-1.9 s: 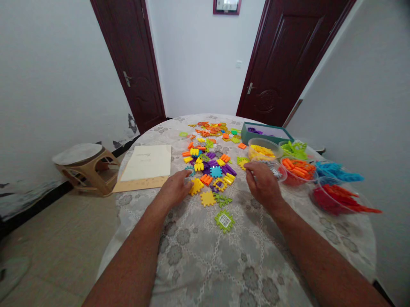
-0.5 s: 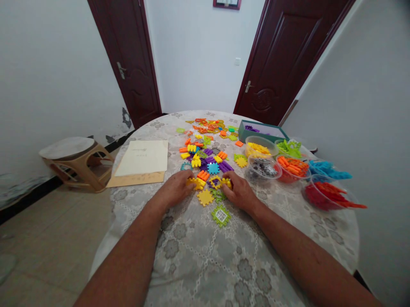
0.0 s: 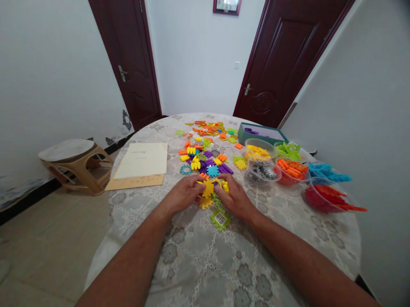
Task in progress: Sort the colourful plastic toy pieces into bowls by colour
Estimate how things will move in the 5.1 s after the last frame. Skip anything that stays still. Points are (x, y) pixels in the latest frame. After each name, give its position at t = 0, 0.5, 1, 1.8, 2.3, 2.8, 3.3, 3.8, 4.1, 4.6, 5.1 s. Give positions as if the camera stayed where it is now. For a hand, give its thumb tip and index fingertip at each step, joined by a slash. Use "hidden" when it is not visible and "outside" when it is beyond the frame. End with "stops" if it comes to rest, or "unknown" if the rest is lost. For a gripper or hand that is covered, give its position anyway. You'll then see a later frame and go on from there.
yellow gear tile: (207, 188) (211, 188) (245, 153) hidden hidden hidden hidden hidden hidden hidden hidden
small yellow ridged block: (224, 185) (213, 186) (251, 152) (268, 149) hidden hidden hidden hidden hidden hidden hidden
yellow ridged block: (199, 185) (199, 185) (199, 185) (198, 188) (201, 195) (203, 198) (203, 194) (194, 179) (201, 183) (210, 184) (216, 187)
yellow square tile: (206, 202) (206, 202) (206, 202) (206, 202) (206, 202) (206, 200) (206, 198) (202, 182) (209, 190) (218, 194) (221, 198)
yellow square frame: (215, 185) (215, 185) (215, 185) (215, 185) (215, 185) (215, 186) (219, 181) (225, 180) (216, 190) (219, 190) (220, 196)
left hand: (208, 187)/(211, 187) (217, 194)/(218, 186) (194, 174)/(193, 168) (198, 193)/(200, 187) (201, 200)/(200, 194) (205, 207)/(205, 195) (200, 201)/(204, 191) (203, 186)/(200, 178) (213, 190)/(210, 180) (218, 192)/(217, 182) (213, 192)/(218, 180)
right hand: (217, 189)/(217, 179) (216, 201)/(210, 175) (250, 158)/(249, 146) (273, 148)/(269, 142) (256, 160)/(252, 156) (219, 193)/(214, 184) (220, 189)/(219, 187) (231, 178)/(227, 181) (220, 185)/(219, 189) (217, 189)/(219, 190) (216, 191)/(214, 188)

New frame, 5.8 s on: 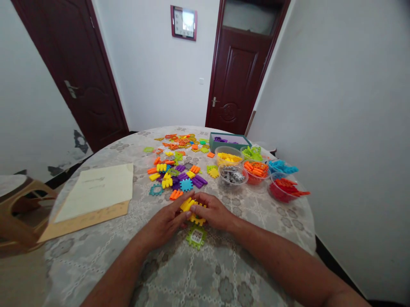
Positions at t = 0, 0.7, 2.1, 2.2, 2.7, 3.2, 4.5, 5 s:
yellow ridged block: (188, 205) (234, 144) hidden hidden hidden hidden hidden hidden
yellow square tile: (197, 217) (235, 149) hidden hidden hidden hidden hidden hidden
yellow toothed tile: (213, 171) (213, 171) hidden hidden hidden (203, 193) (176, 201) (168, 196)
short yellow ridged block: (191, 174) (191, 174) (191, 174) (191, 174) (191, 174) (191, 174) (191, 174) (187, 184)
long purple ridged block: (199, 182) (199, 182) (199, 182) (199, 182) (189, 192) (198, 200) (188, 211) (188, 211)
blue gear tile: (186, 185) (186, 185) (186, 185) (186, 185) (178, 191) (175, 193) (172, 193) (172, 193)
left hand: (191, 212)/(194, 195) (181, 205)/(186, 198) (177, 205)/(181, 201) (175, 204)/(180, 201) (172, 203)/(176, 200) (173, 203)/(176, 199) (176, 201)/(177, 199) (167, 203)/(166, 188)
right hand: (191, 209)/(187, 204) (234, 144)/(235, 141) (198, 178)/(201, 172) (199, 177)/(203, 173) (197, 193)/(192, 189) (208, 200)/(202, 189) (187, 196)/(181, 190) (189, 188)/(185, 186)

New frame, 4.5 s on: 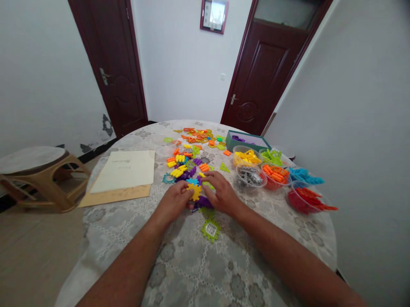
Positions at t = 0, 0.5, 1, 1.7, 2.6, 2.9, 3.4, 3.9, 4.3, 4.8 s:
yellow toothed tile: (195, 192) (186, 185) (187, 185) (230, 153) hidden hidden hidden hidden hidden hidden
short yellow ridged block: (202, 175) (204, 177) (194, 182) (234, 151) hidden hidden hidden hidden hidden hidden
small lime green triangle: (225, 168) (225, 168) (225, 168) (225, 168) hidden hidden (214, 179) (214, 182) (200, 191) (185, 190)
long purple ridged block: (206, 202) (206, 202) (206, 202) (206, 202) (206, 202) (206, 202) (206, 202) (206, 202) (206, 202) (210, 194)
left hand: (195, 192)/(196, 190) (186, 192)/(185, 178) (191, 189)/(190, 177) (192, 185)/(192, 182) (192, 187)/(193, 185) (191, 188)/(193, 185) (191, 188)/(194, 186) (197, 189)/(197, 184) (204, 194)/(202, 193) (187, 183)/(184, 181)
right hand: (205, 188)/(200, 181) (205, 181)/(202, 178) (194, 186)/(194, 182) (233, 155)/(233, 149) (214, 172)/(212, 162) (210, 171)/(212, 167) (215, 184)/(217, 179) (217, 185)/(217, 183) (203, 192)/(204, 190) (212, 199)/(205, 191)

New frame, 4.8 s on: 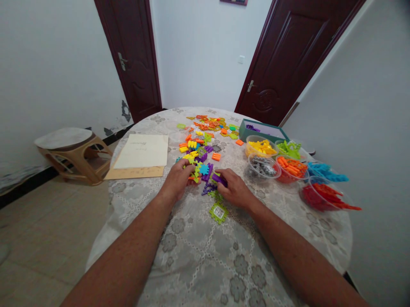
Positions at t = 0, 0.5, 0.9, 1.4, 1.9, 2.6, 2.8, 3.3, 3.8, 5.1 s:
small lime green triangle: (195, 173) (194, 174) (197, 177) (196, 179) (202, 186) (200, 185) (198, 186) (192, 178) hidden (206, 181)
long purple ridged block: (219, 179) (214, 168) (212, 169) (217, 171) (218, 179) (220, 177) (218, 177) (223, 174) (219, 178) (227, 172)
purple ridged block: (209, 174) (209, 174) (207, 175) (206, 172) (205, 174) (201, 172) (200, 171) (195, 166) (204, 175) (218, 174)
left hand: (197, 167)/(195, 165) (195, 172)/(195, 160) (198, 177)/(201, 163) (201, 171)/(202, 173) (211, 175)/(208, 178) (212, 174)/(208, 176) (211, 174)/(207, 176) (203, 165)/(200, 168) (213, 177)/(210, 181) (214, 183)/(215, 176)
right hand: (221, 185)/(214, 177) (219, 173)/(208, 165) (214, 174)/(207, 167) (219, 177)/(214, 171) (214, 186)/(213, 182) (213, 183)/(214, 181) (212, 182)/(213, 182) (218, 172)/(220, 174) (215, 172)/(215, 172) (219, 175)/(221, 171)

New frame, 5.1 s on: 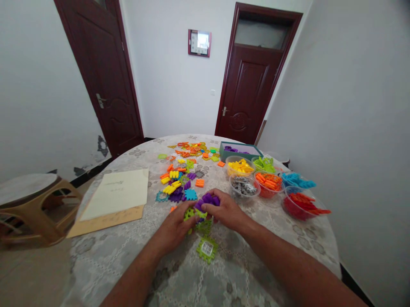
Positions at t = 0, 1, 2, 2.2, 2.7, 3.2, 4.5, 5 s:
small lime green triangle: (190, 216) (177, 205) (176, 202) (177, 202) (177, 200) (180, 208) (190, 216) (195, 223)
lime green triangle frame: (204, 229) (204, 229) (204, 229) (204, 229) hidden hidden (200, 217) (199, 221)
long purple ridged block: (211, 200) (236, 148) hidden hidden hidden hidden hidden hidden
purple ridged block: (202, 205) (231, 147) hidden hidden hidden hidden hidden hidden
purple triangle frame: (193, 224) (193, 224) (193, 224) (193, 224) (193, 224) (200, 220) (219, 202) (219, 202)
left hand: (198, 216)/(200, 208) (185, 196)/(184, 195) (177, 200)/(175, 186) (180, 201)/(177, 185) (177, 200)/(175, 184) (184, 206)/(181, 191) (197, 220)/(195, 200) (203, 225)/(201, 207)
right hand: (202, 206)/(204, 201) (240, 135)/(240, 133) (213, 221)/(208, 222) (212, 222)/(207, 220) (201, 234)/(194, 224) (204, 226)/(202, 221) (207, 220)/(208, 217) (206, 220)/(205, 219)

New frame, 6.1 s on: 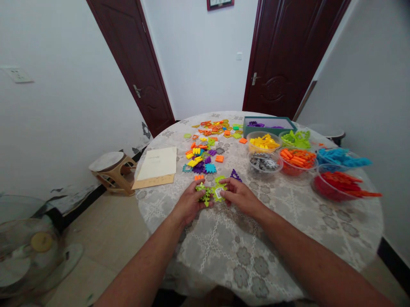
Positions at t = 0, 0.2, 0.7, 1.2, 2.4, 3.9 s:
small lime green triangle: (206, 195) (210, 194) (218, 188) (210, 185) (223, 184) (268, 152)
lime green triangle frame: (207, 197) (211, 195) (219, 189) (210, 186) (224, 186) (268, 154)
lime green tile with white label: (218, 194) (217, 193) (220, 189) (212, 186) (222, 184) (267, 153)
lime green square frame: (221, 181) (221, 181) (220, 180) (218, 178) (230, 175) (272, 149)
left hand: (208, 191)/(206, 180) (213, 185)/(209, 178) (223, 184)/(217, 176) (212, 184)/(209, 174) (223, 170)/(225, 174) (222, 171)/(229, 176)
right hand: (220, 193)/(219, 185) (217, 193)/(217, 183) (225, 184)/(223, 177) (221, 189)/(219, 182) (231, 175)/(230, 172) (266, 152)/(270, 140)

